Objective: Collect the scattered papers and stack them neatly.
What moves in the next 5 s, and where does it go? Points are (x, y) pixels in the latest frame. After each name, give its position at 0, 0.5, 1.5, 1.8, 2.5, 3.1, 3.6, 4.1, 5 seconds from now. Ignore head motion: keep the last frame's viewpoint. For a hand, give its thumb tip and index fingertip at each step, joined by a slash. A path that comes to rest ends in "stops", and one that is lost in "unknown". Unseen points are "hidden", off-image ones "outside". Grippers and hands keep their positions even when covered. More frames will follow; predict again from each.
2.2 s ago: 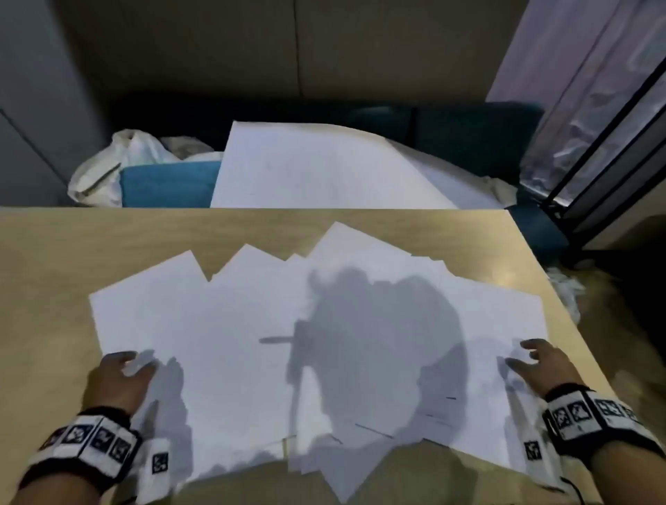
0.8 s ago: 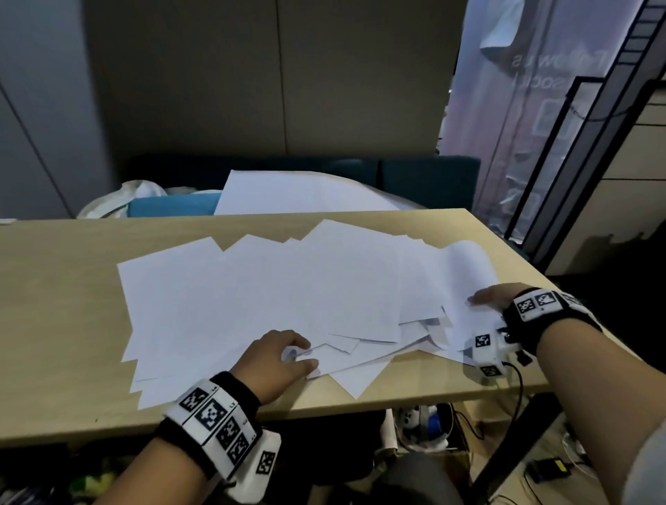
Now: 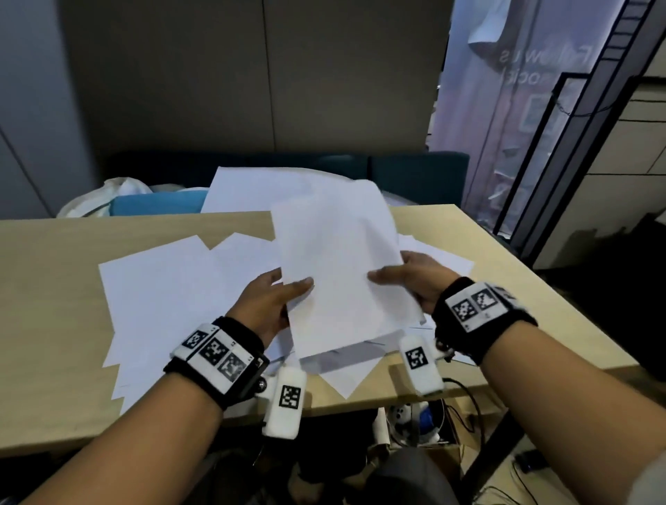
stack of white paper: (341, 266) (272, 310) (278, 314) (276, 313) (277, 317) (274, 315) (274, 312) (297, 329) (280, 357)
bunch of white sheets: hidden (374, 291) (353, 277) (364, 256) (388, 215) (404, 156) (417, 249) (389, 129) hidden
left hand: (314, 277)/(310, 274) (225, 320)/(218, 321) (235, 323)/(217, 320) (233, 325)/(217, 322) (232, 326)/(216, 314) (222, 328)/(241, 309) (236, 326)/(241, 312) (254, 324)/(260, 315) (242, 368)/(223, 338)
right hand: (370, 278)/(370, 271) (389, 306)/(415, 294) (370, 290)/(382, 286) (411, 243)/(410, 247) (441, 183)/(445, 190) (481, 140)/(484, 138) (478, 187)/(476, 188) (466, 120)/(468, 123) (353, 341)/(339, 335)

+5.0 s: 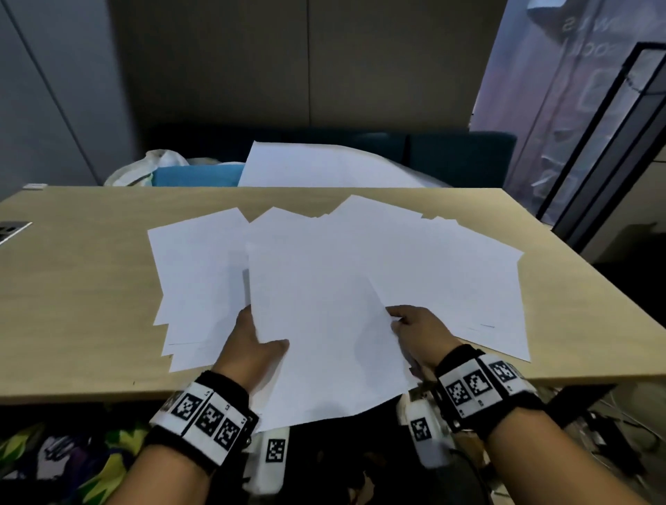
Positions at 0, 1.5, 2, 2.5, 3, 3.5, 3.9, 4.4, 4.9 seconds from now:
stack of white paper: (323, 333) (314, 332) (315, 339) (328, 349) (330, 333) (321, 332) (310, 334) (333, 332) (318, 344)
bunch of white sheets: (468, 286) (471, 214) (499, 93) (340, 301) hidden hidden hidden hidden hidden
left hand: (286, 341)/(267, 310) (271, 337)/(262, 320) (268, 338)/(271, 301) (241, 285)/(268, 290) (266, 325)/(256, 319) (257, 318)/(253, 320) (270, 329)/(264, 321) (264, 337)/(247, 308) (272, 314)/(267, 299)
right hand: (397, 323)/(382, 316) (540, 204)/(544, 203) (554, 124)/(570, 107) (392, 312)/(394, 302) (406, 311)/(413, 293) (372, 275)/(384, 241) (356, 258)/(361, 263) (418, 315)/(421, 314) (377, 331)/(375, 308)

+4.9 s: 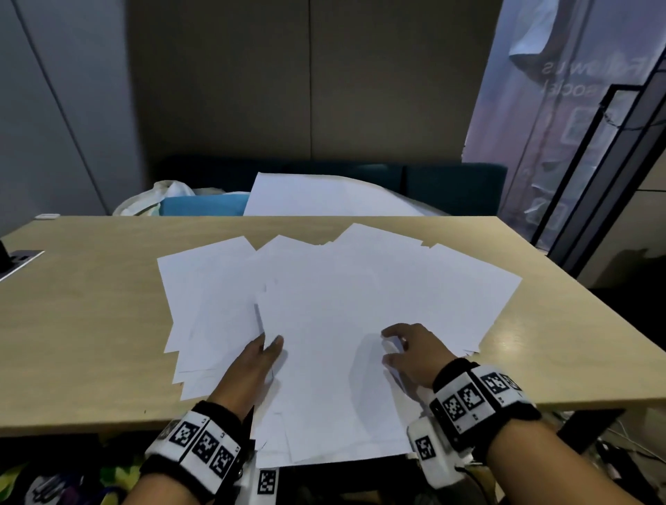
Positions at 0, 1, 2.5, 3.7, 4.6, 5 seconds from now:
stack of white paper: (328, 370) (318, 347) (319, 357) (328, 362) stops
bunch of white sheets: (463, 292) (439, 291) (469, 128) (348, 335) hidden hidden
left hand: (283, 339)/(277, 325) (278, 362)/(253, 320) (278, 364)/(273, 326) (280, 350)/(273, 342) (262, 332)/(262, 334) (255, 333)/(258, 333)
right hand: (385, 356)/(382, 333) (447, 307)/(456, 288) (532, 101)/(532, 107) (433, 310)/(430, 319) (381, 324)/(413, 332) (389, 325)/(398, 335)

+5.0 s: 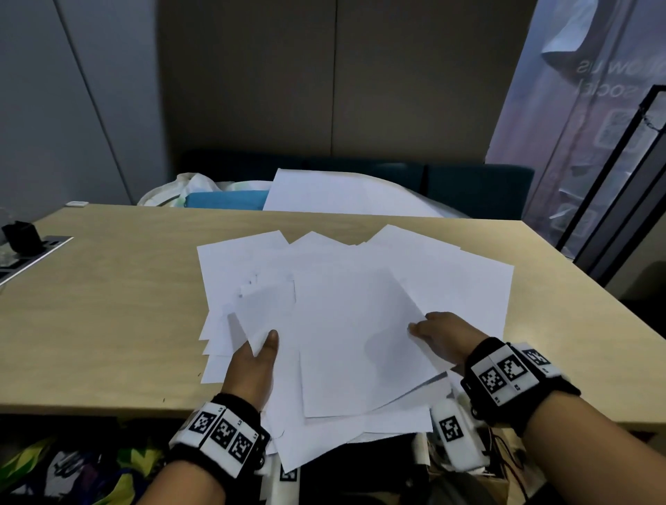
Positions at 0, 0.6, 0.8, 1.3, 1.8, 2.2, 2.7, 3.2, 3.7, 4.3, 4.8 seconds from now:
stack of white paper: (343, 364) (341, 365) (335, 366) (337, 367) (337, 365) (338, 361) (341, 363) (340, 365) (344, 380) (343, 361) (341, 364)
bunch of white sheets: hidden hidden (464, 295) (447, 307) (421, 308) (416, 307) (406, 270) (433, 224) (402, 209) hidden hidden
left hand: (273, 329)/(276, 328) (272, 315)/(260, 329) (298, 354)/(255, 323) (295, 356)/(276, 335) (297, 356)/(278, 334) (297, 354)/(279, 333) (297, 354)/(278, 332) (297, 355)/(276, 333) (287, 335)/(288, 328) (279, 348)/(279, 336) (275, 345)/(265, 347)
right hand: (409, 328)/(417, 339) (409, 339)/(399, 327) (387, 339)/(388, 341) (466, 301)/(475, 291) (437, 315)/(448, 311) (428, 306)/(438, 282) (434, 268)/(449, 259) (482, 179)/(483, 183) (455, 191)/(456, 193) (405, 294)/(415, 290) (414, 308)/(440, 307)

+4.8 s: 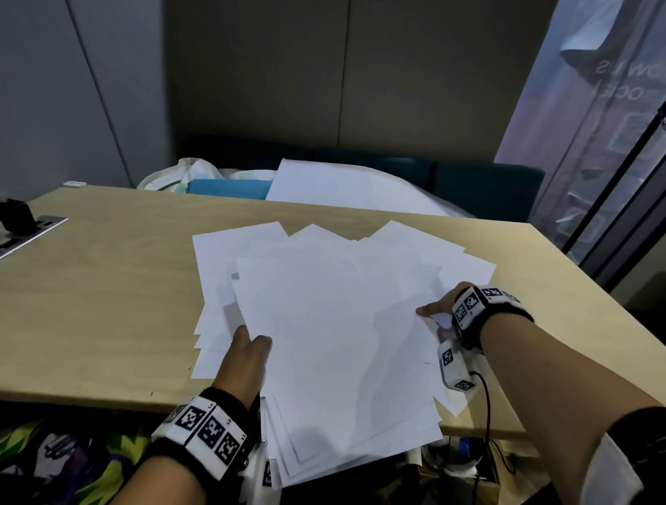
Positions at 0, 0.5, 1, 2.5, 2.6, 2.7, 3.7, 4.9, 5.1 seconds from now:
bunch of white sheets: (416, 297) (399, 273) (422, 261) (339, 349) hidden hidden hidden hidden hidden
bunch of white sheets: hidden hidden hidden (429, 271) (429, 271) (429, 271) (428, 286) (424, 220) (451, 181)
left hand: (270, 342)/(260, 343) (265, 342)/(271, 345) (263, 340)/(263, 313) (273, 331)/(278, 335) (279, 332)/(271, 346) (283, 340)/(274, 339) (279, 345)/(263, 315) (279, 343)/(264, 317) (279, 343)/(259, 313)
right hand: (416, 309)/(443, 310) (419, 280)/(431, 279) (468, 231)/(466, 236) (407, 314)/(405, 309) (405, 339)/(395, 331) (401, 349)/(389, 337) (440, 293)/(455, 287) (457, 219)/(460, 216) (489, 180)/(491, 182)

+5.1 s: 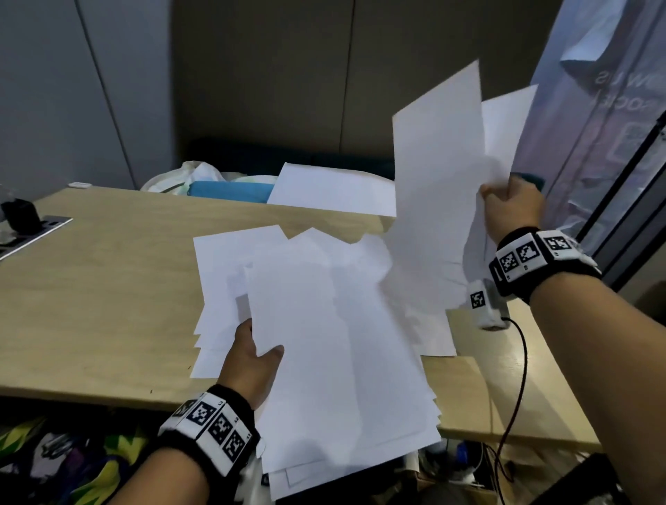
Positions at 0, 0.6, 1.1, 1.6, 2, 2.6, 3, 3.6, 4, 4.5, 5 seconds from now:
stack of white paper: (335, 370) (344, 396) (340, 379) (330, 376) (337, 371) (336, 371) (336, 371) (331, 374) (344, 396) (339, 379) (338, 370)
bunch of white sheets: (450, 187) (386, 235) (336, 342) hidden hidden hidden hidden hidden hidden hidden hidden
bunch of white sheets: hidden hidden (400, 278) (400, 278) (400, 278) (387, 274) (385, 258) (432, 171) (367, 224) (327, 328) (330, 340)
left hand: (278, 344)/(258, 314) (259, 305)/(294, 330) (276, 332)/(283, 333) (263, 339)/(260, 349) (278, 350)/(259, 309) (277, 349)/(260, 305) (277, 347)/(258, 306) (277, 348)/(250, 297) (264, 308)/(293, 332) (285, 321)/(284, 314) (255, 319)/(257, 310)
right hand: (486, 186)/(488, 188) (451, 203)/(449, 195) (397, 326)/(395, 328) (403, 338)/(382, 329) (412, 310)/(409, 306) (403, 296)/(410, 290) (401, 269)/(411, 262) (495, 157)/(500, 154) (435, 201)/(435, 193) (392, 285)/(391, 270) (402, 287)/(405, 292)

